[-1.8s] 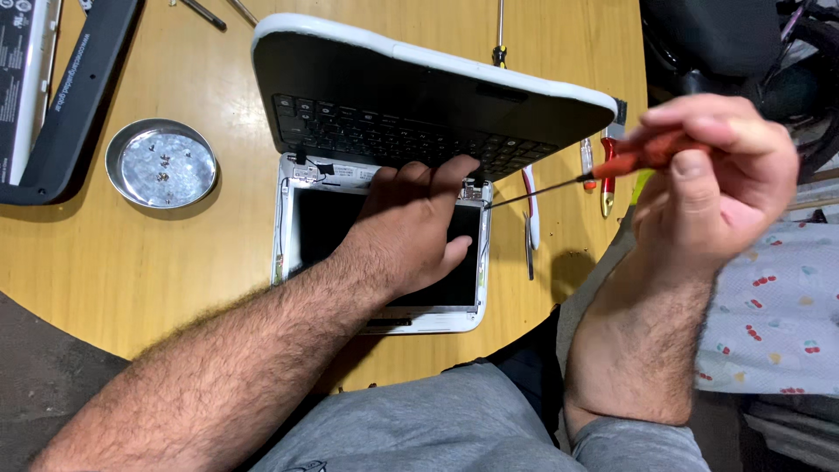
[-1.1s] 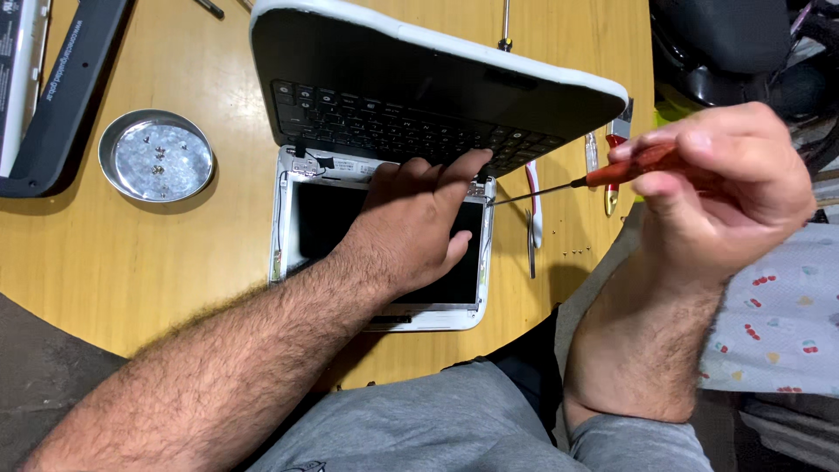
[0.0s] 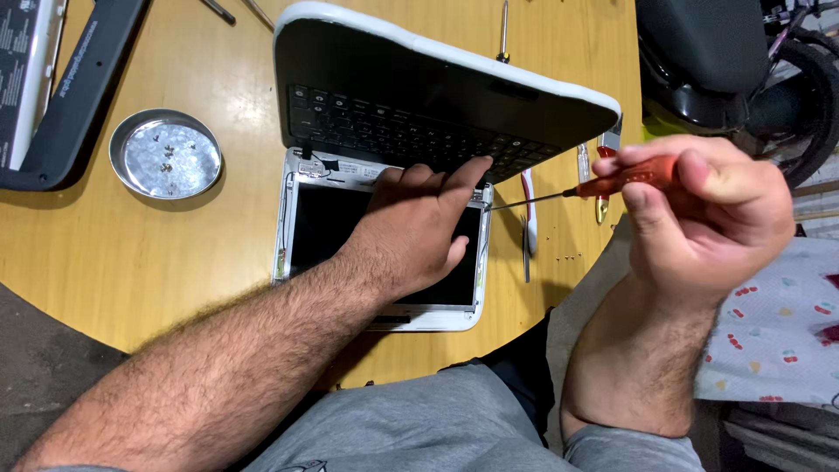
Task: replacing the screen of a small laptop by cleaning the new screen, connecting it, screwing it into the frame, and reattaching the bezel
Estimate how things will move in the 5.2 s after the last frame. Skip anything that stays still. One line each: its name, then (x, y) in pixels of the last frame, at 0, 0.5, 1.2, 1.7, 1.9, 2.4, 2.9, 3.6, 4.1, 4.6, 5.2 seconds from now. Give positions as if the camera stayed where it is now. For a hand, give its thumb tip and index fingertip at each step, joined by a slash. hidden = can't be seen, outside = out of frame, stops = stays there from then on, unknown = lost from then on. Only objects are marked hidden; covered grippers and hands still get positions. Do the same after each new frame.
red-handled screwdriver: (619, 181) (620, 178) (624, 182) (628, 178) (625, 179) (623, 184) (622, 184) (624, 192) (618, 186) (742, 258) (714, 258)
right hand: (638, 181)/(682, 169) (612, 174)/(699, 171) (637, 183)/(699, 182) (641, 179)/(712, 179) (622, 166)/(715, 182) (620, 175)/(708, 177) (607, 186)/(695, 187) (602, 198)/(684, 181) (600, 190)/(685, 180) (768, 262)/outside (725, 252)/(804, 260)

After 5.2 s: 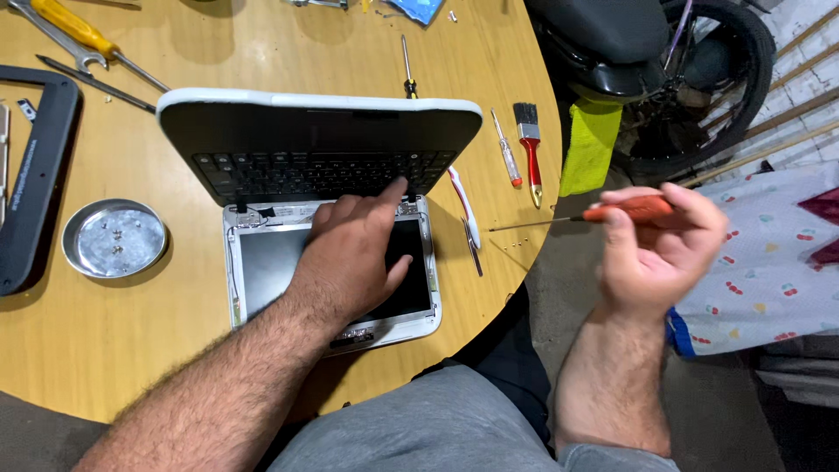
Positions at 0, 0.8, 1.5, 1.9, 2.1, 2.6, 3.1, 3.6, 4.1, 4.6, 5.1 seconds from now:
red-handled screwdriver: (606, 214) (600, 260) (601, 261) (650, 270) (650, 281) (635, 280) (627, 299) (629, 300) (629, 303) (447, 322) (279, 345)
left hand: (407, 265)/(399, 183) (436, 288)/(441, 273) (440, 285)/(431, 285) (430, 258)/(435, 255) (426, 257)/(431, 253) (428, 258)/(434, 252) (430, 257)/(432, 251) (438, 271)/(437, 256) (354, 266)/(354, 221) (242, 382)/(231, 379) (239, 386)/(226, 363)
right hand: (614, 206)/(672, 197) (640, 268)/(708, 237) (639, 269)/(708, 237) (701, 282)/(766, 264) (704, 298)/(764, 298) (687, 300)/(766, 291) (666, 335)/(758, 324) (675, 337)/(755, 315) (687, 343)/(669, 291) (464, 348)/(480, 299) (318, 364)/(303, 339)

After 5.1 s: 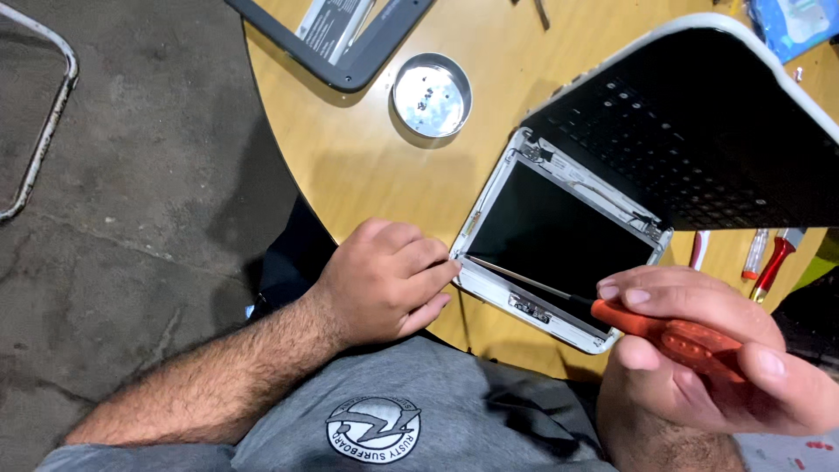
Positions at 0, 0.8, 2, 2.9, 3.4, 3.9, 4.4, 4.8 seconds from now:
red-handled screwdriver: (627, 319) (596, 305) (558, 262) (523, 279) (512, 298) (541, 289) (531, 290) (531, 282)
left hand: (452, 293)/(456, 268) (445, 293)/(451, 265) (443, 289)/(447, 270) (440, 289)/(445, 276) stops
right hand: (622, 353)/(765, 362) (595, 335)/(713, 339) (551, 266)/(621, 255) (508, 289)/(574, 276) (545, 308)/(563, 306) (526, 296)/(601, 296) (512, 299)/(589, 313) (514, 294)/(591, 303)

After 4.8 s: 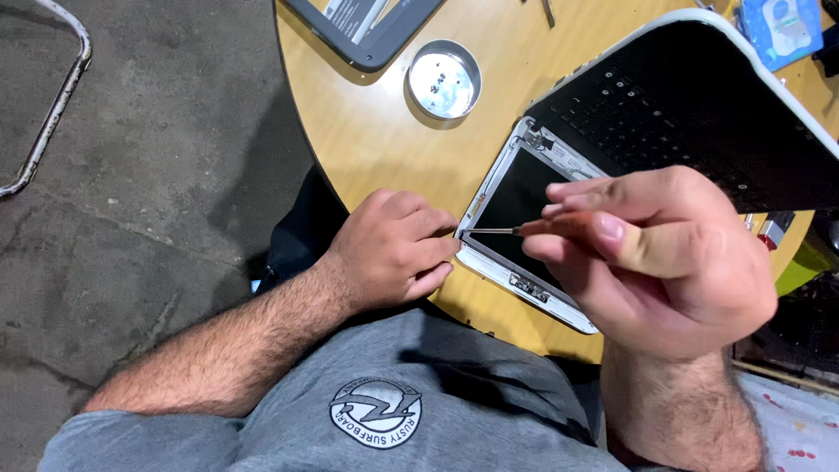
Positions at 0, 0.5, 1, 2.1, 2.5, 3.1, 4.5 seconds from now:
red-handled screwdriver: (545, 228) (544, 224) (639, 261) (627, 317) (564, 312) (540, 322) (481, 213)
left hand: (453, 260)/(451, 250) (453, 258)/(454, 247) (454, 256)/(456, 249) (471, 252)/(461, 229) (458, 243)/(438, 232) (453, 235)/(432, 231) (474, 232)/(477, 230)
right hand: (529, 241)/(599, 243) (527, 231)/(599, 235) (665, 283)/(766, 285) (633, 353)/(713, 366) (573, 332)/(591, 313) (541, 362)/(563, 333) (564, 219)/(517, 233)

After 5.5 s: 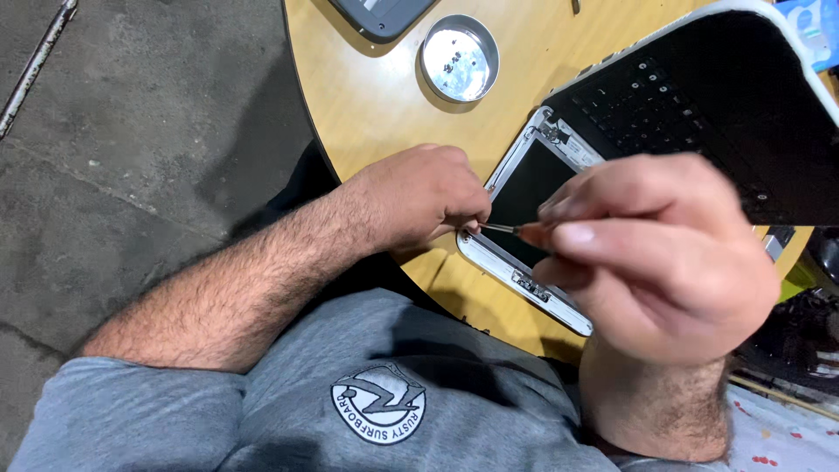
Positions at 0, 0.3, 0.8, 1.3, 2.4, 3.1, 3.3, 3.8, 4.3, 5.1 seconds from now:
red-handled screwdriver: (530, 233) (538, 215) (574, 229) (577, 228) (571, 220) (703, 272) (690, 268) hidden hidden (614, 200)
left hand: (472, 229)/(471, 228) (482, 230)/(467, 222) (460, 214)/(488, 208) (458, 190)/(477, 189) (460, 218)/(464, 216) (455, 223)/(465, 221) (475, 213)/(474, 220) (443, 223)/(445, 211) (484, 227)/(483, 209) (470, 241)/(472, 213)
right hand: (540, 254)/(562, 229) (600, 228)/(588, 196) (559, 259)/(656, 222) (601, 286)/(674, 243) (561, 244)/(653, 217) (789, 289)/(730, 281) (788, 308)/(736, 256) (604, 233)/(605, 197) (592, 228)/(593, 200) (621, 219)/(699, 187)

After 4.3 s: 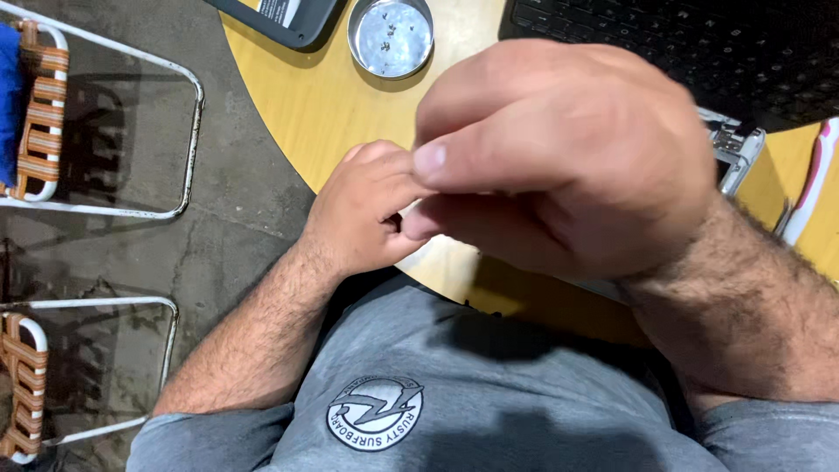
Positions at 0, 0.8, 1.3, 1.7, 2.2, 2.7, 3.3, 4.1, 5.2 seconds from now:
red-handled screwdriver: hidden (464, 162) (471, 172) (466, 176) (483, 191) (456, 171) (469, 172) (464, 170) (402, 225)
left hand: (444, 209)/(446, 189) (447, 225)/(433, 197) (431, 215)/(420, 202) (433, 217)/(421, 202) (434, 216)/(423, 204) (460, 213)/(447, 187) (459, 209)/(422, 227) (465, 210)/(425, 224) (455, 215)/(429, 204)
right hand: (411, 208)/(427, 170) (498, 179)/(519, 120) (519, 219)/(524, 139) (519, 156)/(470, 156) (492, 223)/(470, 175) (484, 194)/(459, 148) (466, 189)/(512, 159) (436, 174)/(456, 133) (420, 244)/(403, 230)

